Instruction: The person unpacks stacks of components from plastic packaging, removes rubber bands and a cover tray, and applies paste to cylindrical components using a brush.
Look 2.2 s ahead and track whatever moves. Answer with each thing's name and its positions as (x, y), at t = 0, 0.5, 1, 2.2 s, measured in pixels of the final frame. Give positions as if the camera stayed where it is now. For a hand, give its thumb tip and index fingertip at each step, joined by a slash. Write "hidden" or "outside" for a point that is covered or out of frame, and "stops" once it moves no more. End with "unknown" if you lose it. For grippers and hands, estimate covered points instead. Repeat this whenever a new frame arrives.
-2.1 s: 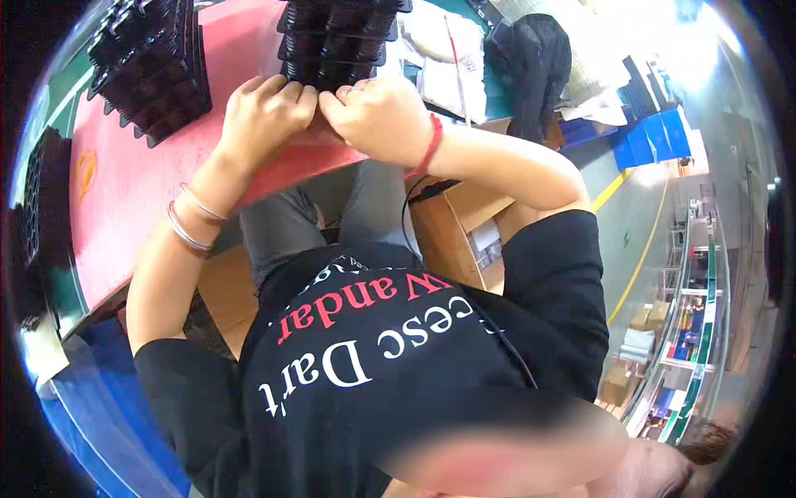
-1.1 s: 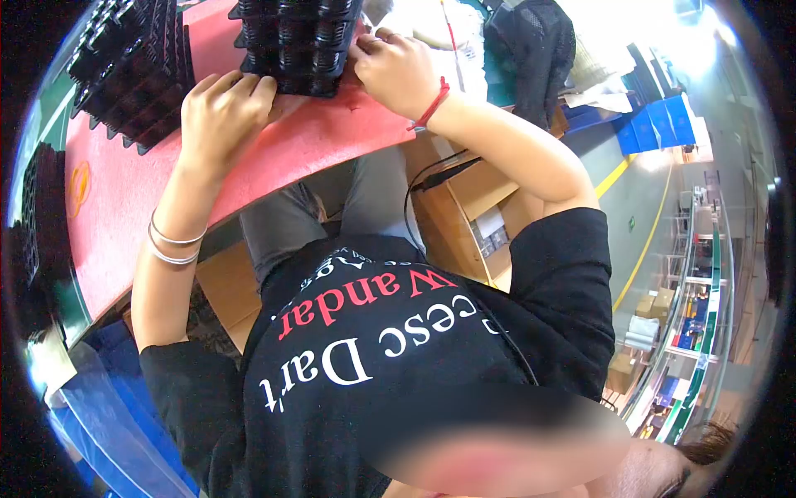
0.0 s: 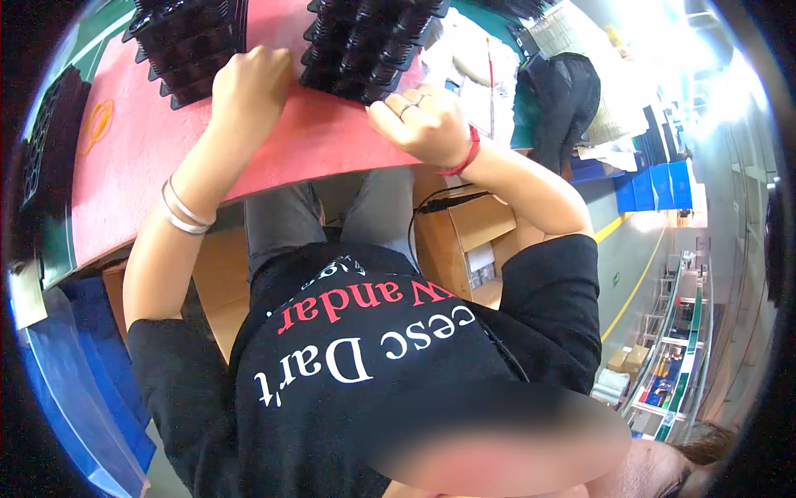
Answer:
stack of black component trays: (367, 47) (349, 53) (345, 52) (324, 55)
large clear plastic bag: (348, 102) (393, 88) (407, 84) (385, 92)
left hand: (278, 72)/(275, 72) (291, 107)/(276, 69) (358, 119)/(278, 55) (281, 177)/(258, 140)
right hand: (383, 112)/(393, 117) (370, 125)/(370, 126) (411, 117)/(424, 103) (397, 7)/(416, 16)

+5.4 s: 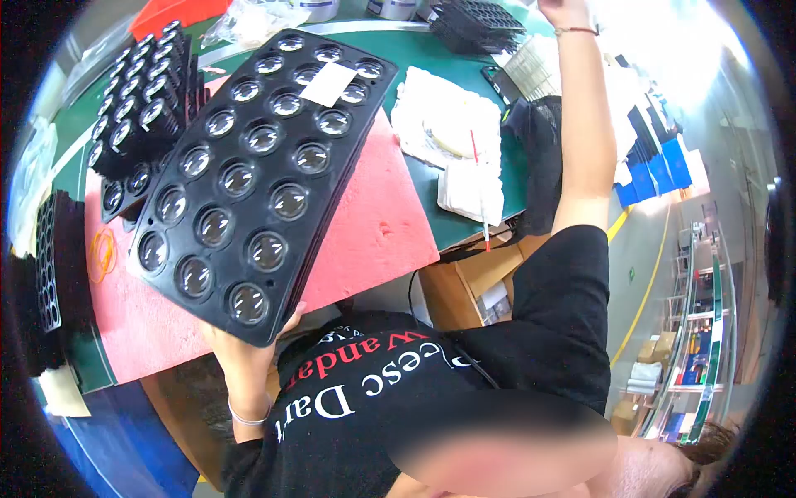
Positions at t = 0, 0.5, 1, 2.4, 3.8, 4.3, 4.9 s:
large clear plastic bag: hidden outside (195, 425) (148, 387) (74, 229) stops
yellow rubber bands: (103, 254) (103, 254) (103, 254) (103, 254) (531, 257) outside hidden
black cover tray with round holes: (259, 172) (243, 181) stops
left hand: (292, 307)/(249, 271) (276, 332)/(182, 280) outside/(127, 450) (169, 416)/(152, 394) (113, 301)/(83, 306) (202, 295)/(197, 291) (197, 292)/(190, 283)
right hand: outside (677, 17)/outside (250, 474)/(188, 430) (172, 414)/(161, 405) (501, 288)/(514, 282) outside (248, 4)/(255, 6)

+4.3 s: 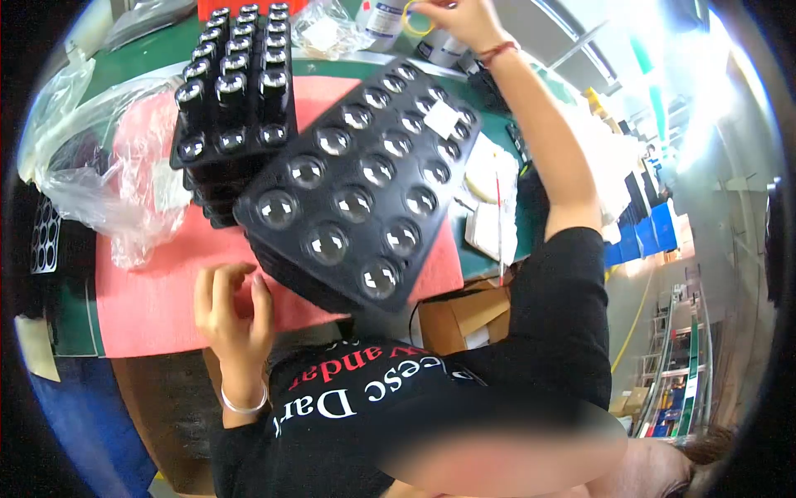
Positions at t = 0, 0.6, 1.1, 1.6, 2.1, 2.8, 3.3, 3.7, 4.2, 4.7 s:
stack of black component trays: (354, 205) (354, 205) (354, 205) (354, 205) (354, 205) (342, 191) (365, 179) (359, 173) (346, 166) (379, 146)
black cover tray with round holes: (371, 174) (371, 174) (371, 174) (371, 174) (371, 174) (342, 154) (383, 157) (380, 155) (354, 130) (391, 110)
small white label: (442, 120) (442, 120) (442, 120) (442, 120) (442, 120) (428, 109) (425, 80) (432, 81) (418, 72) (447, 62)
left hand: (250, 277)/(246, 271) (243, 273)/(238, 262) (245, 274)/(239, 263) (245, 275)/(240, 264) (264, 282)/(250, 246) (260, 279)/(245, 249) (268, 283)/(253, 245) (307, 289)/(291, 258) (305, 283)/(307, 266) (334, 246)/(316, 235)
right hand: (422, 4)/(428, 6) (323, 14)/(326, 18) (312, 45)/(308, 42) (349, 27)/(344, 23) (499, 210)/(505, 203) (336, 311)/(371, 296) (394, 282)/(416, 259) (400, 277)/(422, 231) (408, 277)/(435, 226) (416, 271)/(436, 257)

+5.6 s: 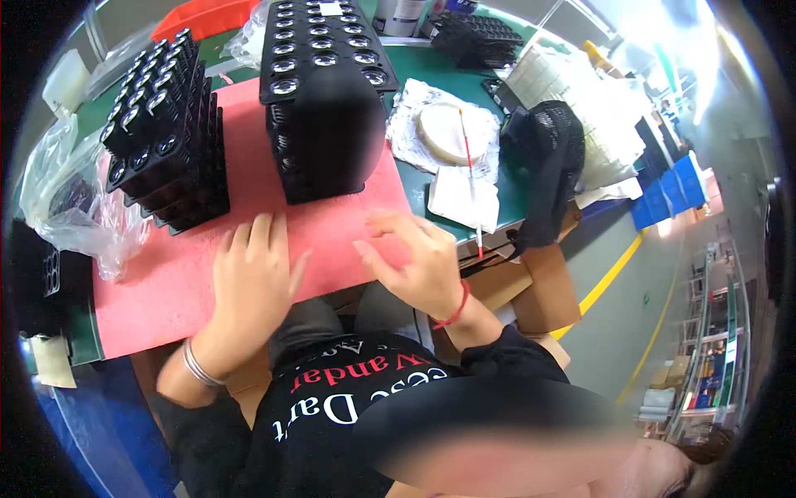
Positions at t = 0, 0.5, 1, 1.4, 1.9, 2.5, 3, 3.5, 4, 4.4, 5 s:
black cover tray with round holes: (323, 56) (327, 51) (357, 36) (270, 296) (259, 298) (255, 292) (261, 301) stops
small white label: (331, 9) (297, 82) (266, 194) (255, 290) (253, 271) (254, 268) (263, 267) (302, 262) (350, 259) (448, 180) hidden
left hand: (301, 255)/(277, 219) (300, 282)/(272, 238) (297, 283)/(270, 240) (203, 320)/(253, 224) (198, 296)/(247, 235) (199, 304)/(248, 230) (220, 305)/(257, 228) (203, 291)/(253, 233) (200, 302)/(250, 240) (207, 307)/(246, 249) (207, 304)/(246, 250)
right hand: (368, 245)/(381, 234) (258, 33)/outside outside (274, 385)/(243, 261) (276, 297)/(277, 257) (276, 287)/(278, 284) (292, 283)/(294, 277) (315, 272)/(316, 266) (364, 278)/(372, 278) (462, 188)/(465, 188) (427, 145)/(428, 144)

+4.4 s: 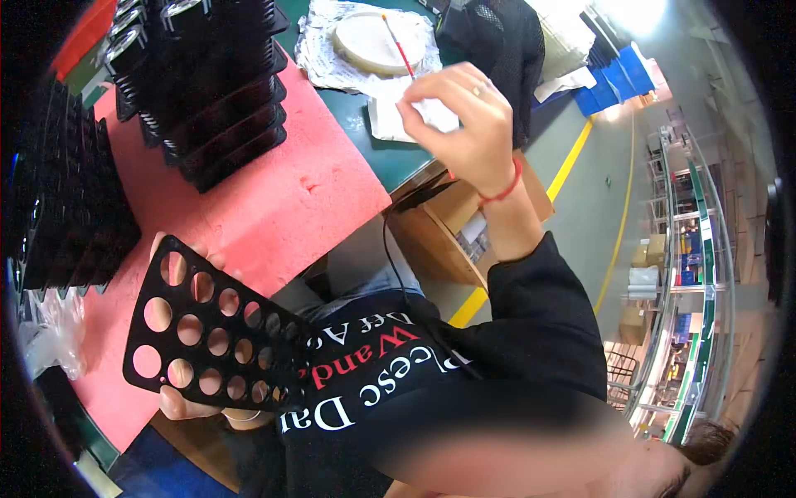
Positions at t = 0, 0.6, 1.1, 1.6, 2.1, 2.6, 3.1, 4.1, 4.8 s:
black cover tray with round holes: (214, 336) (210, 332) (209, 334) (204, 334) (209, 334) (208, 336) (209, 334) (262, 309) outside
left hand: (162, 375)/(174, 272) (158, 373)/(175, 273) (160, 379)/(176, 266) (162, 391)/(176, 259) (167, 389)/(178, 266) (166, 380)/(172, 268) (145, 372)/(160, 283) (282, 421)/(169, 313) (173, 298)/(146, 277)
right hand: (413, 100)/(419, 98) (352, 62)/(353, 60) (349, 68)/(349, 62) (349, 79)/(342, 70) (340, 64)/(323, 66) (357, 56)/(350, 47) (344, 369)/(309, 351) (436, 314)/(427, 286) outside

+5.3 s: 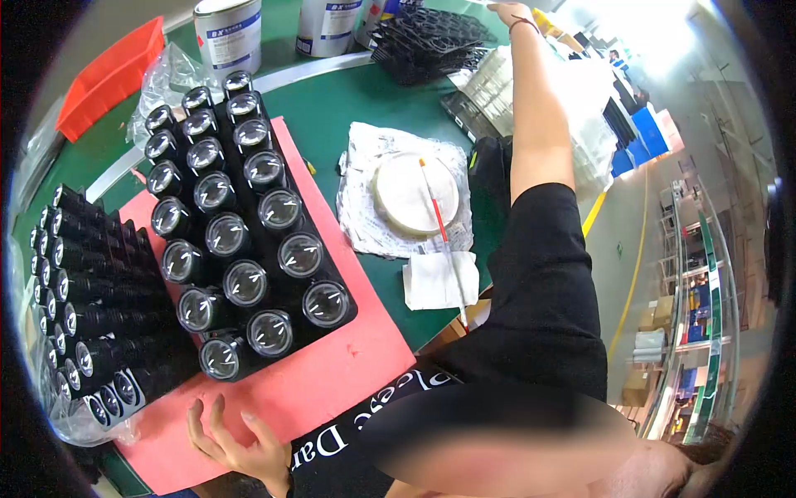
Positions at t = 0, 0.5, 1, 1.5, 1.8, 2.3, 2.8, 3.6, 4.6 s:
black cylindrical component: (220, 357) (220, 357) (220, 357) (220, 357) (220, 357) (220, 357) (186, 271) (322, 370) (334, 372)
thin red and white brush: (444, 237) (444, 237) (444, 237) (444, 237) (444, 237) (444, 237) (444, 237) (445, 252) (502, 270)
left hand: (240, 415)/(215, 403) (292, 465)/(258, 431) unknown
right hand: (484, 8)/(498, 11) outside (543, 294)/(555, 267) (415, 424)/(410, 426) (316, 392)/(313, 391) (329, 390)/(325, 386) (341, 418)/(350, 410) (455, 295)/(466, 283) (534, 348)/(522, 291)

